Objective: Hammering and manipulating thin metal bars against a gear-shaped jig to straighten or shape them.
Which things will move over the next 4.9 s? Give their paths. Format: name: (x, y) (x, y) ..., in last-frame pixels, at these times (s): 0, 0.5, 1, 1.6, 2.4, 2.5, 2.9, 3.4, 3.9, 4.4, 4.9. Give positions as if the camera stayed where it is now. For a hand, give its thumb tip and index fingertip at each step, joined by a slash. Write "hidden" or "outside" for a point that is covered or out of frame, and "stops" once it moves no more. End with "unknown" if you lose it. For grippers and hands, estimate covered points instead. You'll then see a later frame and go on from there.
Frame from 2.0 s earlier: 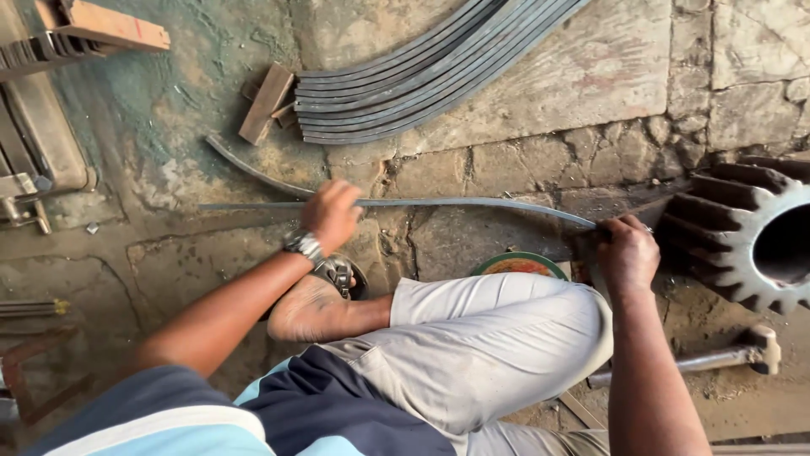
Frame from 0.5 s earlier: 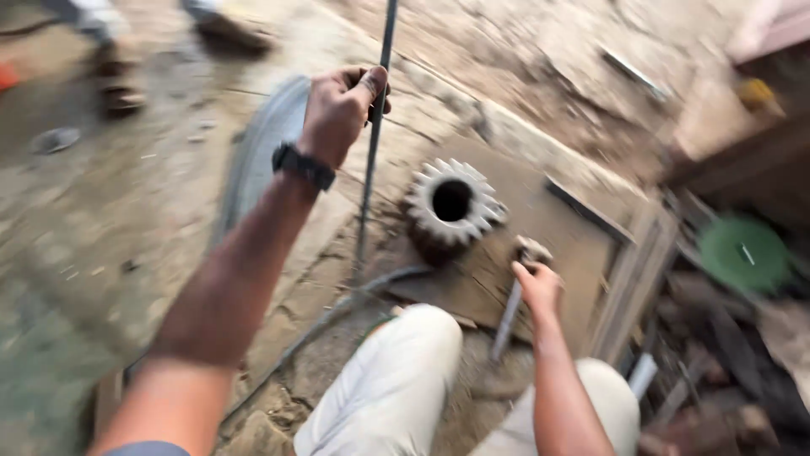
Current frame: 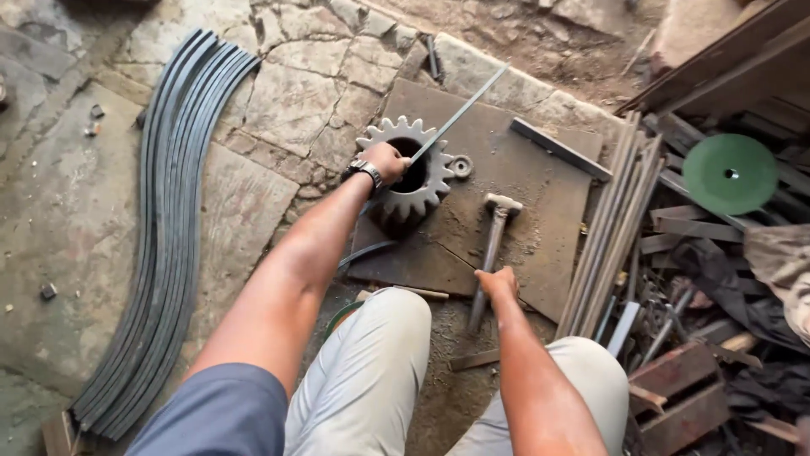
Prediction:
thin curved metal bar: (411, 161) (411, 179) (389, 193) (395, 187) (388, 190) (380, 195) (371, 211) (367, 218) (350, 234) (343, 252) (335, 257)
metal-handled hammer: (492, 251) (498, 247) (487, 210) (441, 212) (436, 203) (443, 193) (666, 334) (505, 155) (430, 211) (696, 329) (417, 198)
left hand: (410, 163)/(401, 168) (406, 183)/(398, 167) (331, 258)/(326, 273) (340, 253)/(335, 266) (326, 264)/(321, 285) (326, 265)/(323, 281) (318, 281)/(313, 298) (317, 286)/(313, 302) (306, 311)/(301, 326) (289, 337)/(284, 356) (289, 336)/(287, 351)
right hand: (476, 274)/(500, 275) (481, 259)/(482, 263) (470, 239)/(481, 227) (447, 239)/(453, 222) (442, 244)/(457, 220) (444, 246)/(466, 214) (504, 274)/(531, 223) (473, 238)/(475, 243) (434, 249)/(445, 257) (523, 274)/(513, 260) (429, 258)/(440, 260)

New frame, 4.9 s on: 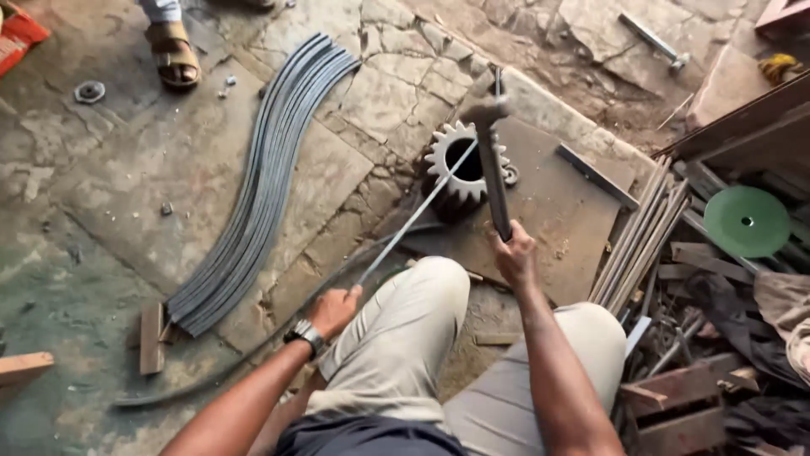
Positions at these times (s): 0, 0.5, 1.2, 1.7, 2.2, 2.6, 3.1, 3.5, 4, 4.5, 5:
thin curved metal bar: (408, 225) (399, 238) (374, 249) (370, 241) (368, 255) (370, 251) (360, 256) (411, 219) (453, 187) (445, 179) (441, 191)
metal-handled hammer: (492, 175) (512, 175) (657, 194) (519, 149) (518, 153) (544, 148) (485, 197) (589, 165) (697, 305) (493, 193) (665, 196)
left hand: (360, 284)/(352, 301) (340, 307)/(329, 329) (308, 318)/(294, 341) (310, 314)/(298, 336) (300, 331)/(288, 353) (304, 328)/(282, 359) (296, 323)/(283, 352) (361, 259)/(354, 278) (402, 235)/(389, 255) (400, 231)/(390, 249) (390, 243)/(379, 264)
right hand: (497, 223)/(504, 229) (503, 217)/(509, 231) (540, 202)/(534, 209) (507, 214)/(505, 225) (502, 213)/(509, 218) (520, 219)/(517, 227) (476, 239)/(485, 247) (542, 242)/(541, 245) (609, 293)/(598, 247) (493, 224)/(492, 242) (538, 203)/(533, 202)

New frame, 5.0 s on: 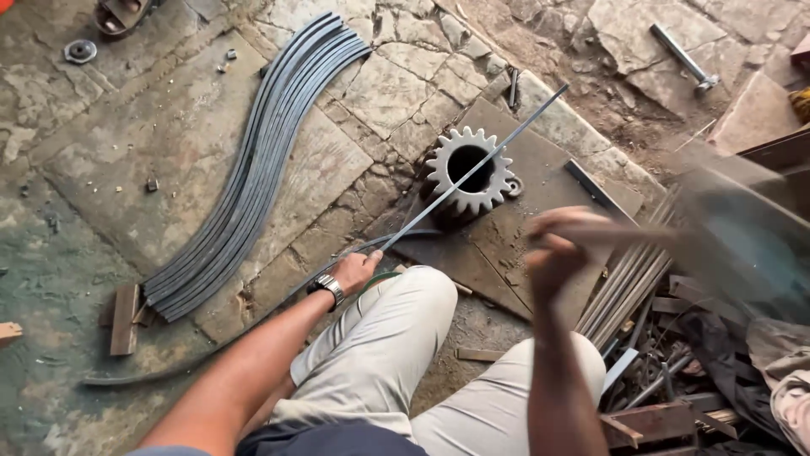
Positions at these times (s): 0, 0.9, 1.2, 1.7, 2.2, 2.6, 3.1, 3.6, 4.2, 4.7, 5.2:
thin curved metal bar: (437, 203) (413, 220) (405, 220) (391, 239) (361, 249) (356, 256) (346, 251) (329, 246) (331, 254) (330, 264) (312, 273)
metal-handled hammer: (671, 238) (499, 194) (524, 189) (531, 181) (561, 172) (517, 177) (588, 179) (564, 143) (517, 244) (503, 263) (491, 262)
left hand: (379, 252)/(367, 273) (354, 273)/(342, 291) (351, 270)/(337, 291) (324, 297)/(308, 324) (301, 300)/(284, 328) (288, 309)/(261, 344) (275, 294)/(245, 331) (249, 298)/(216, 338) (255, 313)/(237, 334) (258, 338)/(247, 339) (257, 333)/(253, 322)
right hand: (535, 232)/(530, 228) (496, 231)/(495, 240) (512, 223)/(497, 241) (510, 227)/(500, 233) (525, 238)/(508, 243) (494, 232)/(496, 241) (548, 242)/(531, 244) (520, 214)/(519, 218) (491, 273)/(500, 280) (452, 281)/(476, 264) (437, 300)/(458, 285)

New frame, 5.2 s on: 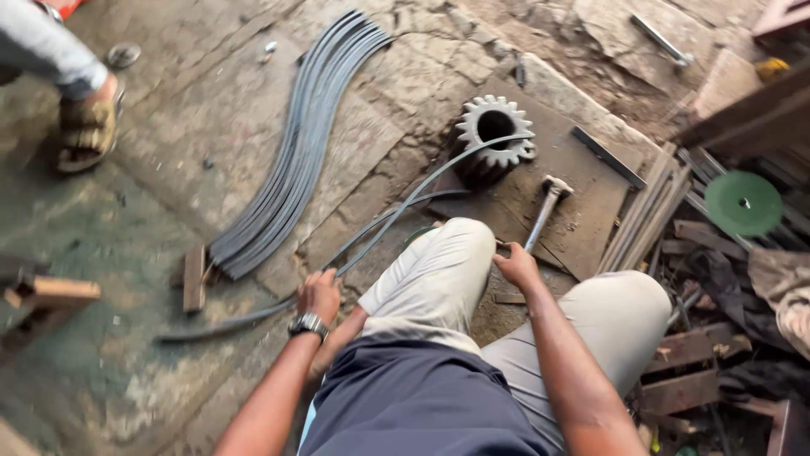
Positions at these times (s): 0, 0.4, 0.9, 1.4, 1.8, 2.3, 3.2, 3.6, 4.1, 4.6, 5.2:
thin curved metal bar: (386, 228) (386, 229) (453, 174) (463, 171) (463, 172) (454, 172) (429, 182) (419, 194) (412, 197) (411, 185) (399, 217)
metal-handled hammer: (542, 219) (544, 220) (547, 230) (544, 224) (610, 103) (551, 167) (551, 141) (728, 175) (589, 128) (551, 124) (543, 186)
left hand: (340, 280)/(334, 271) (346, 273)/(336, 276) (406, 210)/(389, 230) (410, 211)/(393, 238) (408, 210)/(389, 236) (405, 210)/(387, 235) (378, 223)/(361, 253) (362, 232)/(337, 266) (354, 231)/(326, 264) (353, 209)/(323, 243) (359, 243)/(342, 255)
right hand: (493, 255)/(510, 243) (503, 256)/(517, 246) (530, 241)/(544, 248) (535, 223)/(533, 226) (576, 142)/(616, 122) (536, 182)/(552, 168) (537, 173)/(559, 156) (607, 133)/(605, 130) (564, 161)/(567, 160) (552, 157)/(568, 139) (531, 173)/(524, 178)

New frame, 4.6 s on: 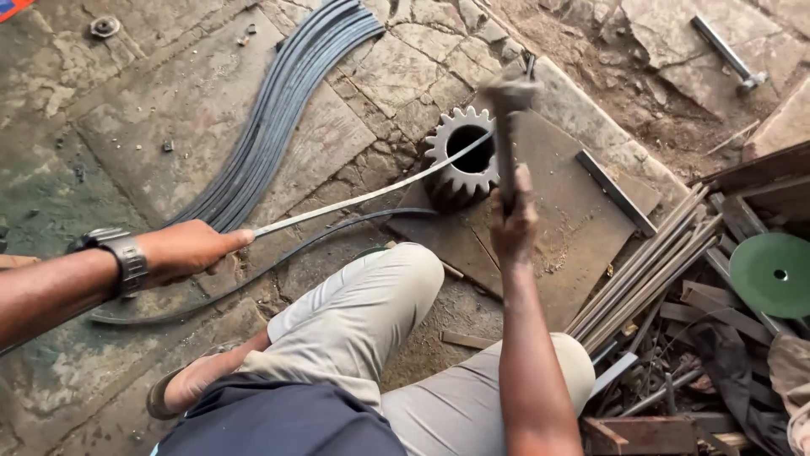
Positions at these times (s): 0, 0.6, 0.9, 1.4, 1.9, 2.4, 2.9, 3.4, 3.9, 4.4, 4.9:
thin curved metal bar: (329, 209) (335, 235) (330, 234) (321, 233) (369, 205) (376, 183) (378, 179) (325, 152) (315, 162) (323, 162) (322, 170)
metal-handled hammer: (506, 149) (500, 217) (497, 244) (493, 281) (483, 271) (482, 270) (480, 271) (490, 272) (496, 269) (467, 263) (364, 136)
left hand: (251, 235)/(209, 272) (284, 260)/(267, 271) unknown
right hand: (503, 190)/(525, 170) (504, 192)/(499, 195) unknown

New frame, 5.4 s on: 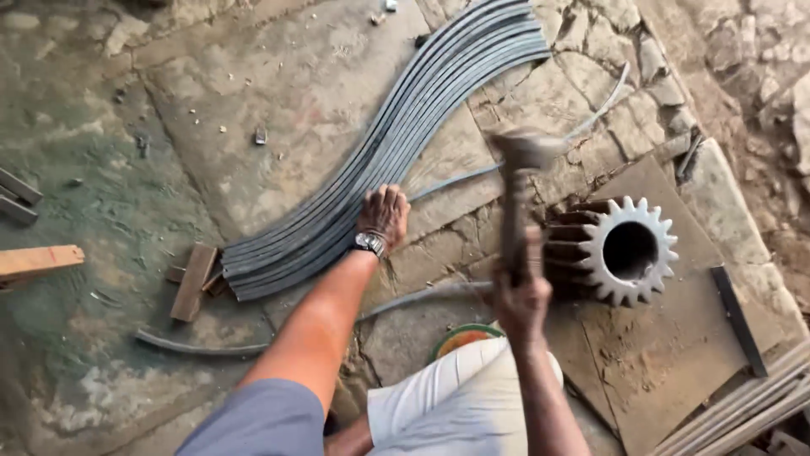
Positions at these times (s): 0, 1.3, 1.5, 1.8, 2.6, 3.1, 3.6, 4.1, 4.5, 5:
thin curved metal bar: (430, 190) (454, 175) (459, 174) (461, 172) (466, 171) (461, 171) (444, 148) (503, 232) (653, 288) (658, 259)
metal-handled hammer: (514, 213) (556, 184) (568, 186) (691, 135) (599, 117) (542, 213) (520, 289) (517, 298) (514, 313) (516, 319)
left hand: (406, 208)/(404, 199) (498, 155)/(486, 123) (496, 159)/(483, 126) (494, 158)/(480, 126) (495, 158)/(482, 127) (483, 156)/(466, 127) (326, 260)/(318, 249) (463, 290)/(457, 275) (615, 310)/(629, 312) (620, 275)/(630, 278)
right hand: (493, 261)/(524, 229) (541, 216)/(576, 197) (552, 211)/(578, 198) (607, 174)/(659, 168) (597, 136)/(626, 124) (516, 233)/(551, 210) (528, 334)/(526, 306) (520, 334)/(524, 313) (521, 343)/(525, 321) (522, 349)/(528, 325)

